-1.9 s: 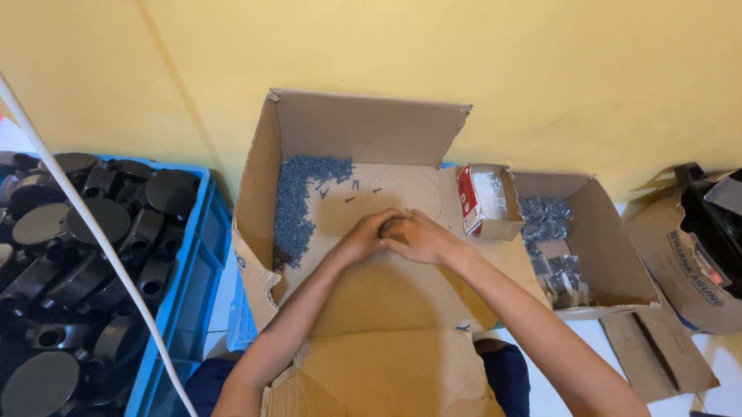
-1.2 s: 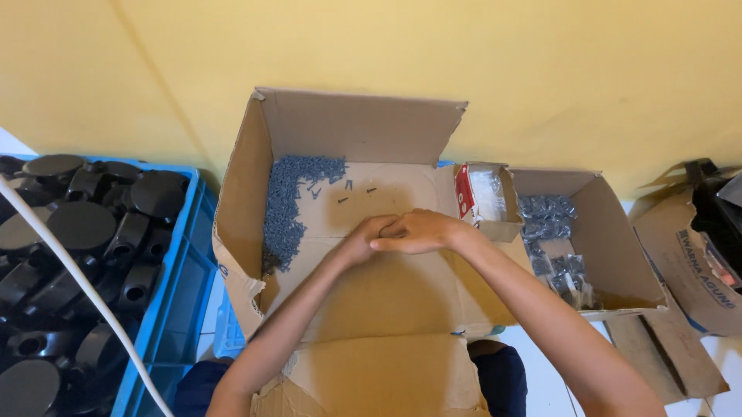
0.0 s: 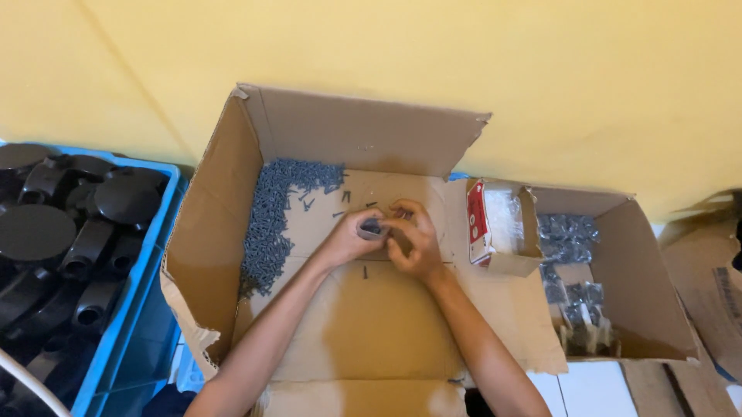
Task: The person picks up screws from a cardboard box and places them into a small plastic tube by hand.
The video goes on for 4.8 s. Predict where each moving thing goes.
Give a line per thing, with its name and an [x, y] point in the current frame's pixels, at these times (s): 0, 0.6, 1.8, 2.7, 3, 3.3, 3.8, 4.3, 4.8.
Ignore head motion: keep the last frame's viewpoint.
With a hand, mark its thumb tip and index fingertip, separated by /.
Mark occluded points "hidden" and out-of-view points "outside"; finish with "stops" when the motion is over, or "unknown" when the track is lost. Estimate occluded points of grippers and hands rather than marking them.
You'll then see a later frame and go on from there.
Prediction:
small dark gray screw: [371, 204] [371, 204] hidden hidden [385, 200] [419, 203] [389, 211] hidden hidden
left hand: [392, 248]/[391, 225] [389, 247]/[392, 229] [366, 224]/[372, 204] [374, 223]/[374, 222] stops
right hand: [387, 237]/[381, 221] [385, 238]/[380, 230] [392, 219]/[386, 216] [381, 203]/[377, 188] [392, 197]/[390, 193] [423, 205]/[422, 205] [397, 212]/[396, 210] [392, 214]/[387, 213] [357, 282]/[369, 276]

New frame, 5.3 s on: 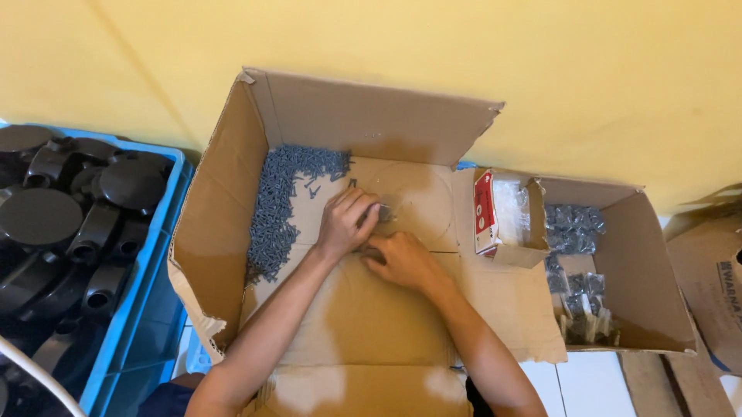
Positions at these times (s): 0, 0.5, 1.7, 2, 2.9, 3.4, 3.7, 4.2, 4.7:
small dark gray screw: [366, 255] [373, 254] [387, 211] hidden hidden hidden hidden hidden hidden
left hand: [379, 204]/[379, 207] [379, 206]/[379, 208] [364, 200]/[361, 195] [331, 201]/[326, 190] [360, 203]/[363, 198] [380, 211]/[385, 209] [350, 194]/[359, 186] [349, 194]/[352, 191] [334, 196]/[335, 189]
right hand: [369, 260]/[373, 254] [371, 257]/[379, 253] [390, 225]/[393, 215] [385, 226]/[386, 211] [392, 224]/[390, 221] stops

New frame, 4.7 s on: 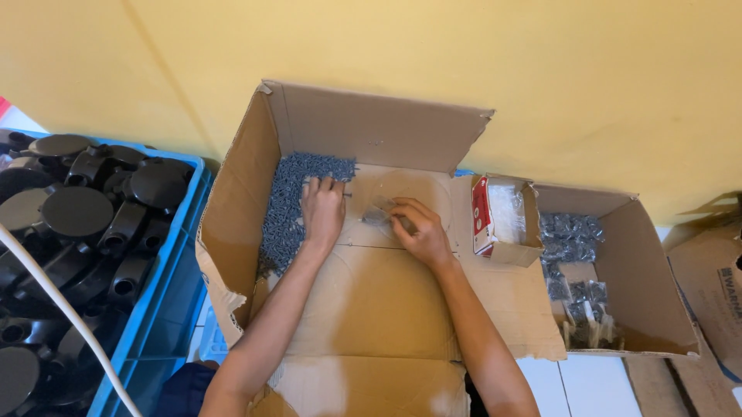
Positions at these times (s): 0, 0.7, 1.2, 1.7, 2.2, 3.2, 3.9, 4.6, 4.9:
small clear plastic tube-shaped bag of screws: [377, 215] [384, 213] [387, 215] [383, 217] [384, 216] [378, 209] [379, 211] [370, 201] [369, 208]
left hand: [340, 197]/[341, 190] [377, 202]/[385, 200] [379, 205]/[386, 201] [378, 212]/[380, 214] [374, 213]/[377, 214] [381, 217]/[377, 198] [384, 233]/[380, 194] [377, 215]/[372, 178] [377, 214]/[372, 178]
right hand: [393, 216]/[388, 213] [390, 217]/[387, 214] [394, 215]/[393, 211] [387, 223]/[387, 215] [389, 220]/[385, 209] [360, 194]/[356, 174] [370, 165]/[367, 161] [380, 198]/[381, 197] [372, 203]/[373, 200]

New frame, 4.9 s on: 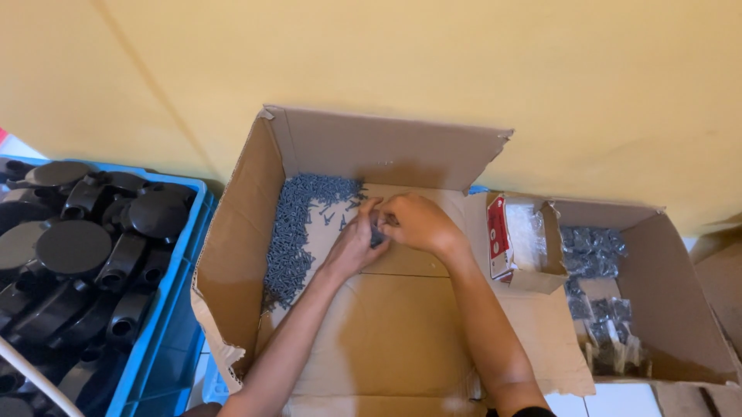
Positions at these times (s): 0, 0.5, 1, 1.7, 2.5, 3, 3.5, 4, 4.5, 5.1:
left hand: [387, 239]/[381, 201] [387, 245]/[384, 198] [386, 244]/[384, 196] [389, 248]/[390, 200] [397, 249]/[388, 202] [394, 250]/[392, 224] stops
right hand: [382, 229]/[383, 225] [388, 227]/[388, 225] [390, 229]/[390, 230] [390, 241]/[385, 244] [388, 207]/[380, 205] [364, 202]/[361, 192] [365, 200]/[364, 193] [387, 208]/[390, 200] [402, 222]/[399, 222] [385, 197]/[383, 195]

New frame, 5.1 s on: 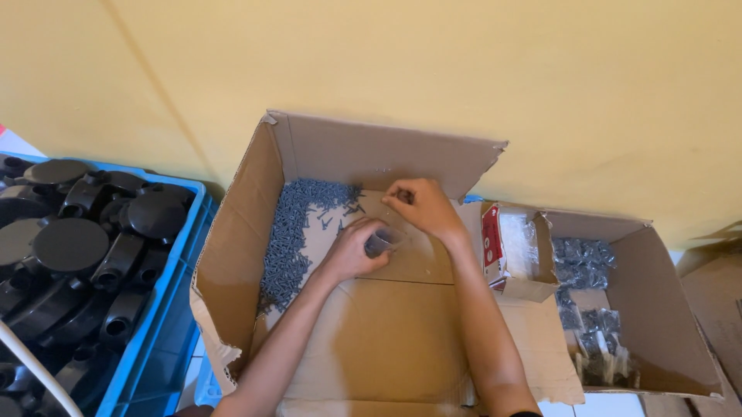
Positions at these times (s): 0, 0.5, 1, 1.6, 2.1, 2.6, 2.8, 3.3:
right hand: [385, 205]/[383, 202] [363, 212]/[364, 206] [381, 220]/[379, 214] [396, 230]/[388, 227] [391, 234]/[384, 231] [388, 233]/[385, 231] [383, 222]/[379, 221] [363, 209]/[359, 205]

